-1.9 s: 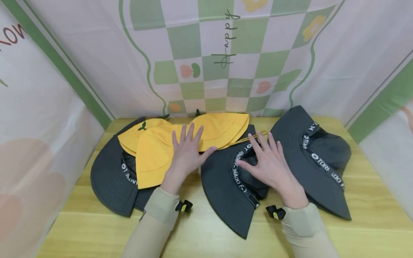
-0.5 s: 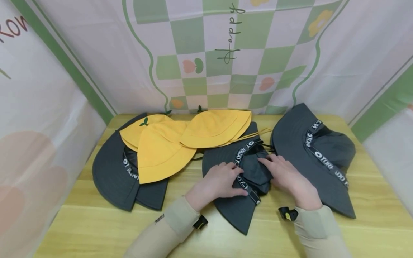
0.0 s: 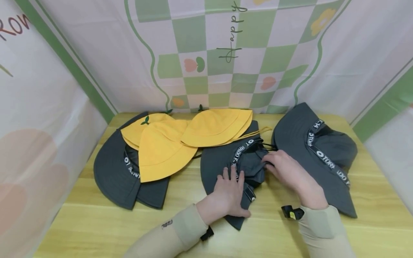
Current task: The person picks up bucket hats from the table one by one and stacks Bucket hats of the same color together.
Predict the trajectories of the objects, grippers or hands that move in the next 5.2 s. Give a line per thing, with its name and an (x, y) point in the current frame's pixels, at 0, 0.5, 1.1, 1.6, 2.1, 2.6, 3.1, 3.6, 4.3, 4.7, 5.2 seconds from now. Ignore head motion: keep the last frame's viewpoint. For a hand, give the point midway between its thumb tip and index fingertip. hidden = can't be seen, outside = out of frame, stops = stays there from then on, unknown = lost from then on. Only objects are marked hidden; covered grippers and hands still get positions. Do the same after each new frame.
dark gray bucket hat: (236, 166) (236, 153) (238, 147) (227, 141) (226, 150) (225, 157) (224, 160) stops
left hand: (256, 192) (241, 167) (219, 148) (202, 140) (191, 135) (196, 136) stops
right hand: (272, 164) (265, 156) (268, 149) (279, 144) (277, 142) (276, 143) (273, 147) (279, 146) (330, 132) (353, 136) unknown

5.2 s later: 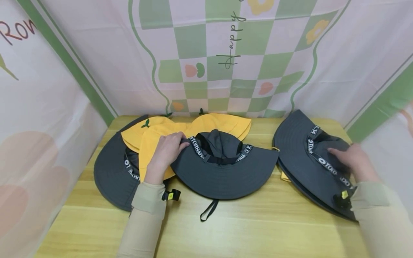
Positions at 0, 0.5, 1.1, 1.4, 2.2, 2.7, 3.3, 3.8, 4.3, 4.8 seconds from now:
dark gray bucket hat: (222, 165) (222, 165) (222, 165) (222, 165) (222, 163) (223, 161) (220, 162) (214, 164) (206, 166) (194, 167)
dark gray bucket hat: (315, 162) (315, 161) (317, 153) (319, 150) (322, 135) (317, 134) (300, 140) (284, 140) (270, 144) (252, 153)
left hand: (196, 142) (196, 142) (196, 141) (196, 141) (196, 138) (198, 136) (197, 135) (198, 134) (198, 133) (197, 129)

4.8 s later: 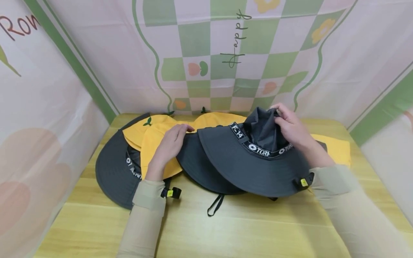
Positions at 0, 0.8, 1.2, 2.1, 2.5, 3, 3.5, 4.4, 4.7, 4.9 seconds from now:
dark gray bucket hat: (196, 166) (197, 179) hidden hidden hidden hidden hidden hidden hidden hidden
dark gray bucket hat: (256, 153) (234, 156) (230, 157) (228, 157) (228, 158) (228, 161) stops
left hand: (199, 128) (205, 132) (204, 140) (203, 139) (205, 138) (204, 138) (205, 139) (205, 139) (204, 142) (198, 144)
right hand: (279, 114) (254, 118) (247, 120) (262, 142) (266, 149) (265, 154) (268, 154) stops

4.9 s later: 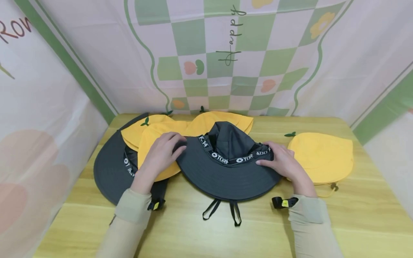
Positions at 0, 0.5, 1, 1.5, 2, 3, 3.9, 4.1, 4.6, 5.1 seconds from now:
dark gray bucket hat: (116, 166) (116, 166) (116, 166) (113, 160) (113, 156) (111, 148) (106, 138) (99, 138) (92, 135) (83, 134)
left hand: (195, 144) (169, 153) (143, 168) (143, 175) (142, 167) (131, 150) (85, 134) (74, 133) (62, 131) (45, 126)

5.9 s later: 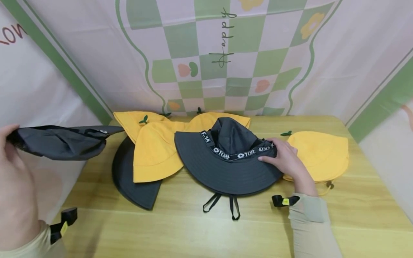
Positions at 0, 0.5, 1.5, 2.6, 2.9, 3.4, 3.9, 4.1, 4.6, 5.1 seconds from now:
dark gray bucket hat: (229, 157) (229, 157) (229, 158) (235, 161) (243, 164) (251, 164) (254, 165) (257, 166) (258, 167) (271, 163)
dark gray bucket hat: (63, 141) (96, 139) (144, 136) (168, 136) (181, 141) (189, 142) (197, 145) (199, 146) (201, 146) (214, 152)
right hand: (271, 148) (271, 148) (274, 147) (280, 145) (278, 143) (282, 138) (288, 136) (290, 138) (290, 138) (288, 133)

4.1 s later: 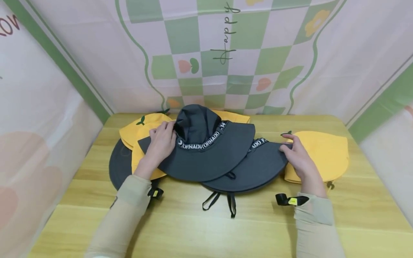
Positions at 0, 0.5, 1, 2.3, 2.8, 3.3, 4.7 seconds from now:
dark gray bucket hat: (257, 166) (258, 166) (271, 163) hidden hidden hidden hidden
dark gray bucket hat: (199, 145) (200, 145) (213, 151) (232, 156) stops
left hand: (185, 125) (190, 129) (199, 131) (206, 141) (205, 142) (186, 160) (157, 185)

